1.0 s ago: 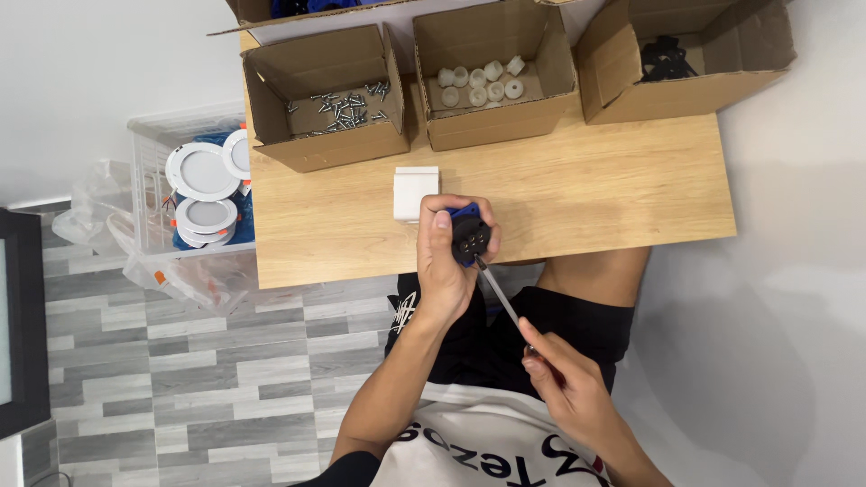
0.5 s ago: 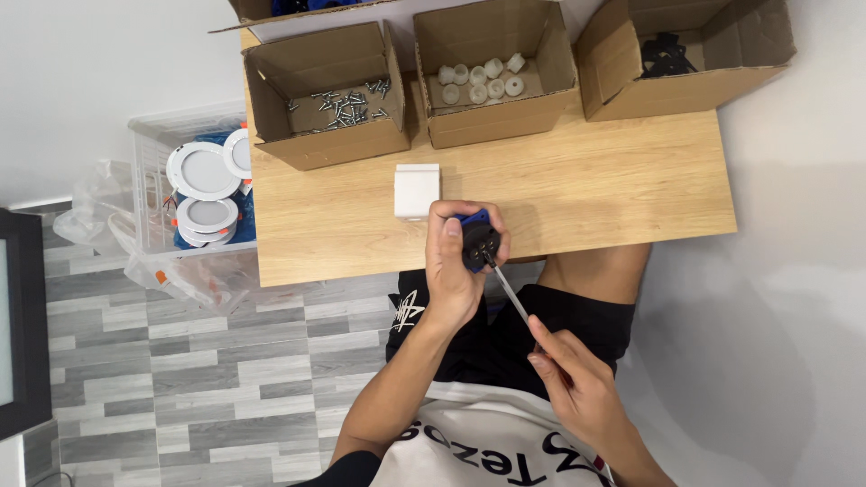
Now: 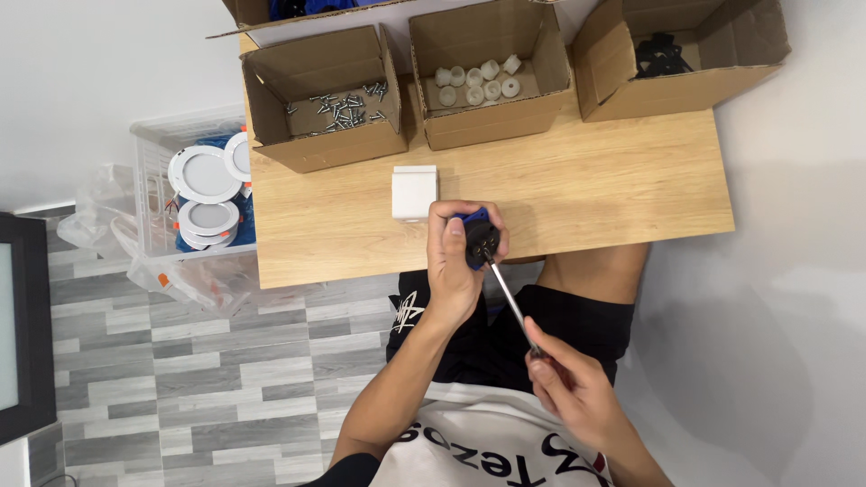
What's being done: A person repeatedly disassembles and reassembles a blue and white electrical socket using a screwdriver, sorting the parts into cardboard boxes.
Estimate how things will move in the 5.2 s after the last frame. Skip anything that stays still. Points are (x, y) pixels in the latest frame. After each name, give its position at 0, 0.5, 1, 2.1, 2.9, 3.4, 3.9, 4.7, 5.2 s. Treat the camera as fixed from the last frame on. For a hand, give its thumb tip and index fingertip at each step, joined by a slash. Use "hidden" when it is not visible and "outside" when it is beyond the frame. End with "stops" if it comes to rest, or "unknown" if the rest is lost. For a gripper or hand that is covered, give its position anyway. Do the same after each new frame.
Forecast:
blue and black electrical socket with flip lid: (479, 239) (476, 247) (466, 241) (478, 238) (489, 247) (403, 221) (432, 295) (469, 297) (475, 319)
orange-handled screwdriver: (528, 335) (519, 343) (520, 347) (537, 324) (524, 342) (531, 321) (587, 220) (546, 193) (546, 193)
left hand: (457, 219)/(474, 217) (455, 219)/(478, 221) (440, 217)/(464, 217) (457, 215)/(474, 214) (466, 225)/(486, 220) (368, 202)/(393, 192) (404, 304)/(437, 246) (437, 276)/(476, 249) (438, 285)/(496, 281)
right hand: (536, 367)/(529, 321) (542, 365)/(521, 324) (544, 372)/(519, 331) (539, 349)/(535, 317) (538, 371)/(529, 325) (547, 347)/(529, 304) (605, 239)/(601, 222) (486, 292)/(494, 255) (460, 341)/(456, 307)

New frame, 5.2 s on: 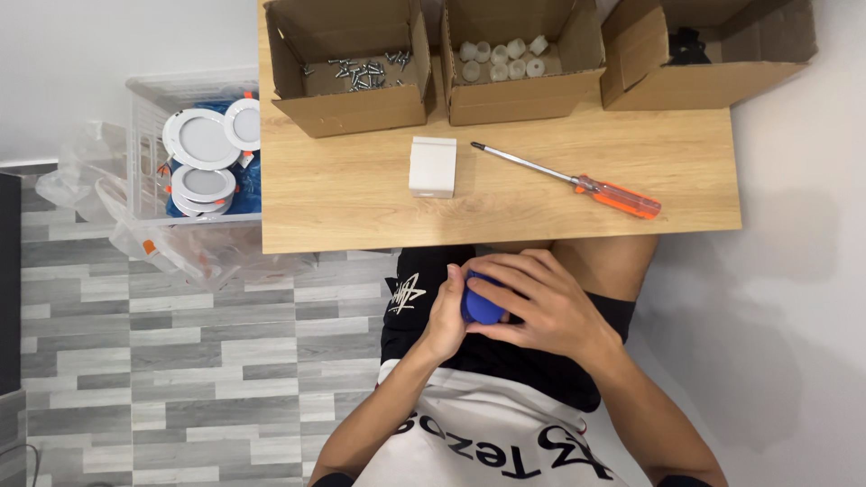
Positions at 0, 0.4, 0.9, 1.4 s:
left hand: (447, 264)/(503, 264) (460, 268)/(517, 307) (466, 267)/(525, 293) (467, 267)/(526, 287)
right hand: (468, 319)/(468, 284) (499, 284)/(495, 274) (507, 242)/(501, 257) (506, 240)/(501, 257)

